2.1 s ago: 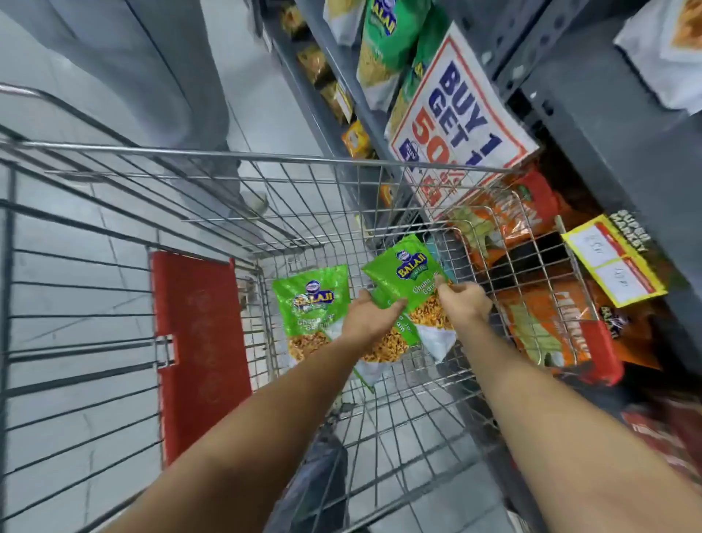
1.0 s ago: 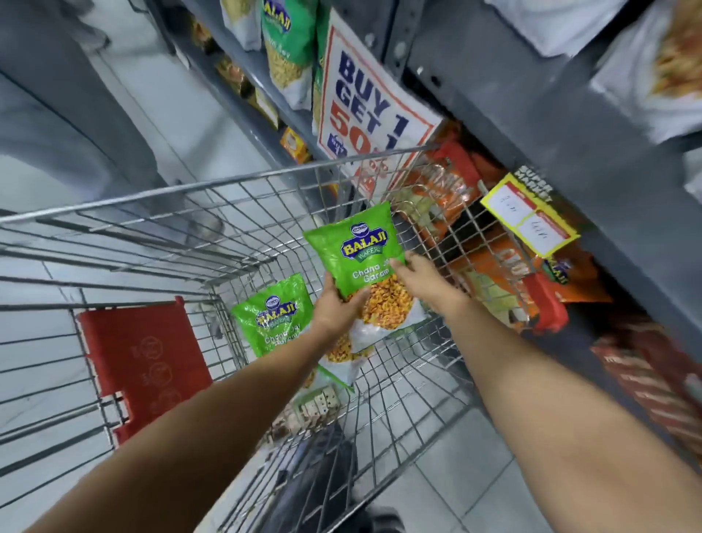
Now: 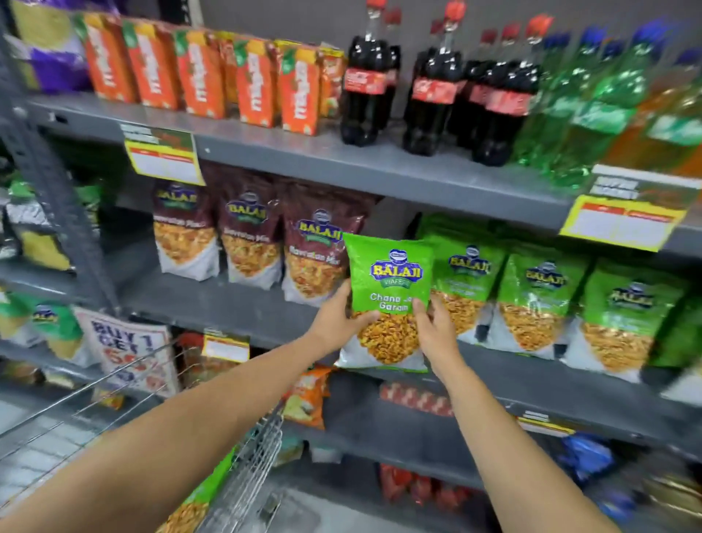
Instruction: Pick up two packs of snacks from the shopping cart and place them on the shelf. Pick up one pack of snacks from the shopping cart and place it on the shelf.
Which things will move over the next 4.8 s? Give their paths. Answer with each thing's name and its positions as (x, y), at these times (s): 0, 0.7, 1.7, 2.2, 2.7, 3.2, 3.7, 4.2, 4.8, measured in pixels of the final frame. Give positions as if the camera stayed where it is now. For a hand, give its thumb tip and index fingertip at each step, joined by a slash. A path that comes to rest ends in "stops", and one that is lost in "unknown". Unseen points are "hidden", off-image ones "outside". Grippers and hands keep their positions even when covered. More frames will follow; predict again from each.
green Balaji Chana Jor Garam snack pack: (387, 304) (432, 303) hidden hidden hidden (426, 299) stops
green Balaji Chana Jor Garam snack pack: (164, 514) (164, 514) (164, 514) (181, 501) (156, 469) (208, 365) (457, 316) (508, 317) (505, 327)
left hand: (376, 318)/(362, 287) (400, 310)/(392, 274) (142, 492)/(117, 477) (164, 495)/(157, 500) (131, 478)/(131, 483) (185, 372)/(184, 363) (435, 319)/(424, 304) (480, 317)/(465, 296) (423, 310)/(412, 291)
right hand: (413, 297)/(415, 291) (454, 301)/(472, 295) (165, 475)/(184, 459) (199, 492)/(197, 509) (181, 452)/(191, 463) (245, 355)/(245, 371) (490, 313)/(486, 319) (542, 312)/(535, 319) (473, 286)/(483, 281)

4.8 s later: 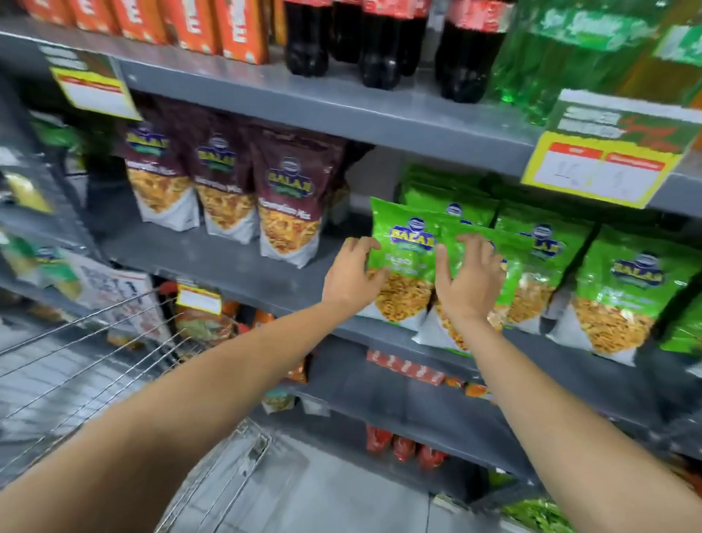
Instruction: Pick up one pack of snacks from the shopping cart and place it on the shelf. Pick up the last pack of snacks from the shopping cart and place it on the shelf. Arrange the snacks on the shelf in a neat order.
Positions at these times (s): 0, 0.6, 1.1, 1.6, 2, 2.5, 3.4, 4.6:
green Balaji Chana Jor Garam snack pack: (472, 292) hidden hidden hidden hidden hidden (494, 291) (494, 291)
green Balaji Chana Jor Garam snack pack: (106, 496) (106, 496) (117, 487) (139, 494) (135, 474) (139, 369) (413, 284) (532, 324)
left hand: (387, 270)/(378, 249) (84, 408)/(52, 384) (63, 491)/(24, 510) (89, 509)/(74, 527) (67, 497)/(64, 501) (63, 386)/(66, 383) (373, 276)/(364, 285) (538, 322)/(508, 296)
right hand: (443, 246)/(458, 243) (110, 358)/(134, 339) (70, 437)/(92, 421) (107, 461)/(124, 450) (120, 447)/(132, 446) (134, 354)/(133, 362) (452, 279)/(445, 291) (546, 357)/(558, 335)

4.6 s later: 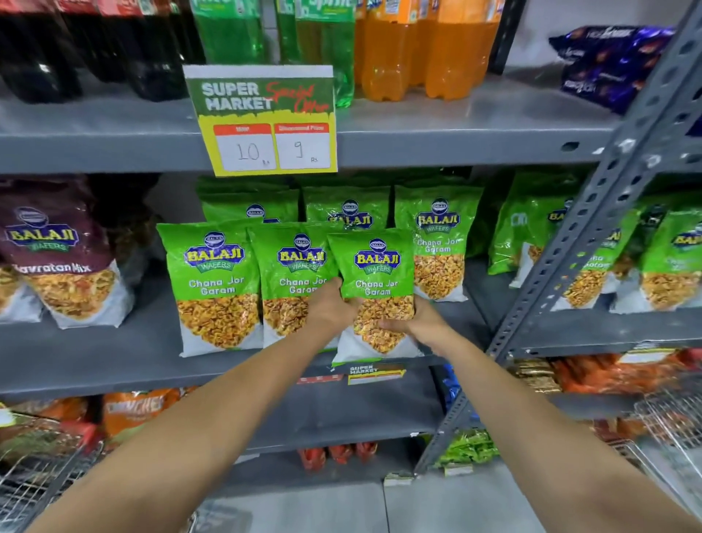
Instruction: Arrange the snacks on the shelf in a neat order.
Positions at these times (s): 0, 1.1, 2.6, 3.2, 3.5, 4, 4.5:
green Balaji Chana Jor Garam snack pack: (296, 284) (296, 284) (296, 284) (305, 286) (339, 276) (352, 271) (352, 271)
green Balaji Chana Jor Garam snack pack: (376, 296) (435, 281) (432, 269) stops
left hand: (364, 296)/(337, 279) (412, 335)/(392, 314) (356, 344)/(384, 310) (313, 345)/(263, 284) (340, 331)/(286, 283) (358, 326)/(310, 291) (358, 323)/(314, 293)
right hand: (379, 326)/(389, 300) (412, 220)/(419, 224) (373, 206)/(381, 207) (333, 222)/(333, 223) (369, 207)/(367, 210) (380, 203)/(381, 206) (309, 214)/(319, 211)

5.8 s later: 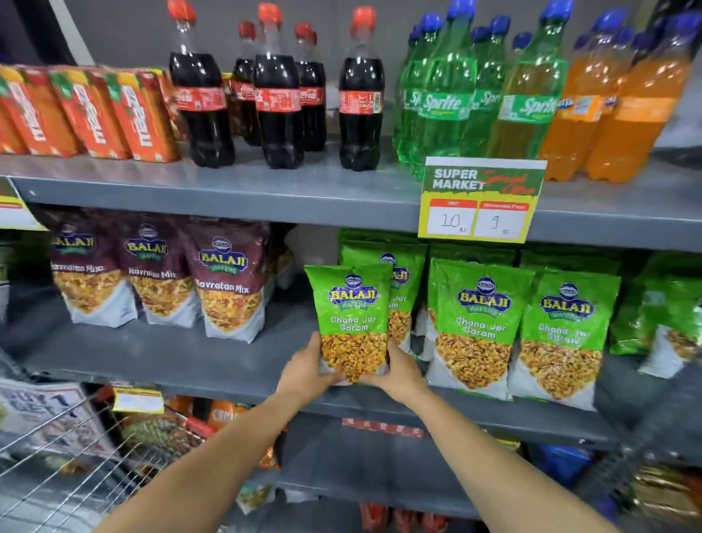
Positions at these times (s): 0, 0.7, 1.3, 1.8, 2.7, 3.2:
green Balaji Chana Jor Garam snack pack: (352, 323) (380, 325) stops
left hand: (344, 375)/(326, 340) (349, 270)/(344, 273) (379, 381)/(351, 344) (388, 371)/(361, 330) (459, 379)/(436, 384) (531, 387)/(511, 373)
right hand: (356, 378)/(376, 342) (379, 390)/(362, 335) (416, 268)/(422, 258) (440, 252)/(454, 243) (495, 259)/(490, 257) (547, 281)/(544, 272)

